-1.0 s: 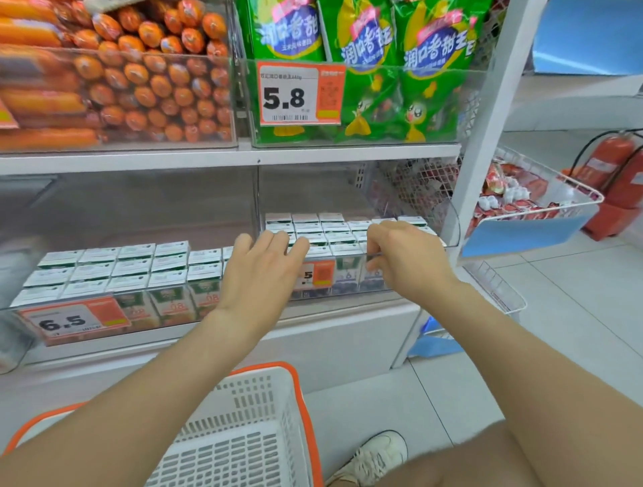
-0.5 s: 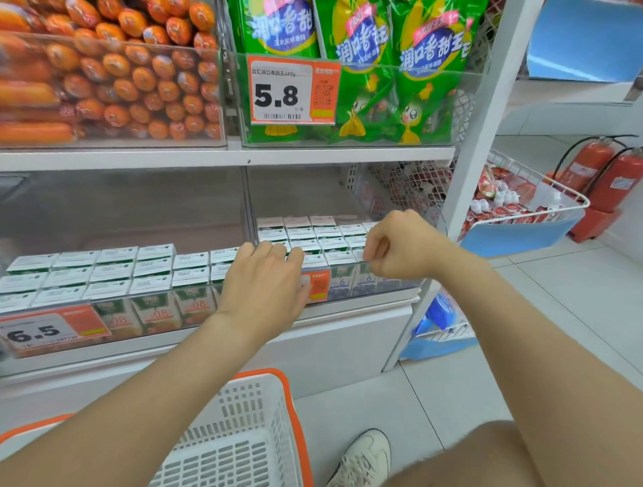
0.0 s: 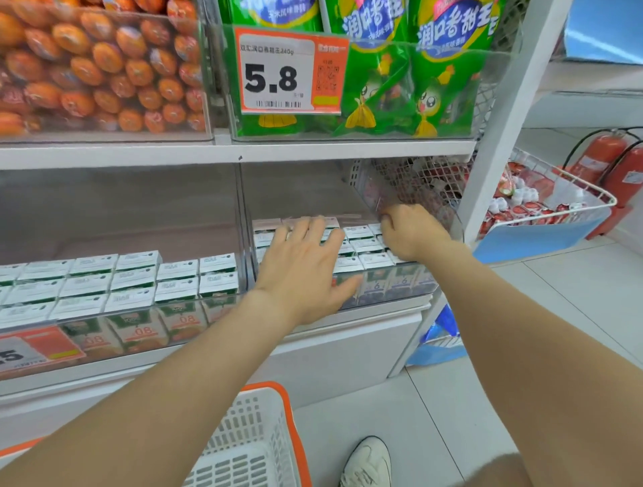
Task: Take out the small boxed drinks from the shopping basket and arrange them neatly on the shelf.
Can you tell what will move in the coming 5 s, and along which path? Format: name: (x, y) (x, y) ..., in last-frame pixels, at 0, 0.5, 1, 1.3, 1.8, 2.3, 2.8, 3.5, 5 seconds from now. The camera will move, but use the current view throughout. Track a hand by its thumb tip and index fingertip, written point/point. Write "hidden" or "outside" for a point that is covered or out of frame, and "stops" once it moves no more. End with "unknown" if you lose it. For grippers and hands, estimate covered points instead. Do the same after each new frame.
small white and green drink carton: (266, 225) (266, 225) (266, 224) (265, 224) (265, 224) (268, 228) (224, 236) hidden hidden
left hand: (359, 273)/(330, 239) (355, 271)/(319, 242) (311, 285)/(264, 237) (305, 284)/(261, 240) (258, 269)/(248, 223) (260, 271)/(246, 222) outside outside outside
right hand: (388, 218)/(395, 232) (367, 225)/(363, 228) (305, 215)/(310, 233) (297, 219)/(301, 233) (255, 225)/(264, 237) (268, 223)/(268, 215) (32, 297)/(44, 286) outside outside

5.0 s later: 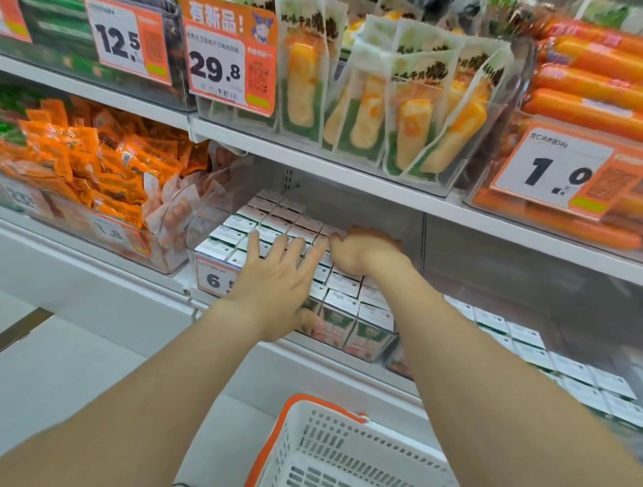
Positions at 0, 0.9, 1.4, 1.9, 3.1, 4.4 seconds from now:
left hand: (324, 312)/(321, 233) (307, 300)/(281, 234) (302, 274)/(254, 208) (294, 272)/(232, 200) (341, 287)/(322, 258) (457, 367)/(439, 315)
right hand: (337, 235)/(352, 239) (297, 216)/(309, 228) (280, 199)/(294, 201) (254, 194)/(269, 205) (368, 273)/(363, 262) (524, 331)/(531, 336)

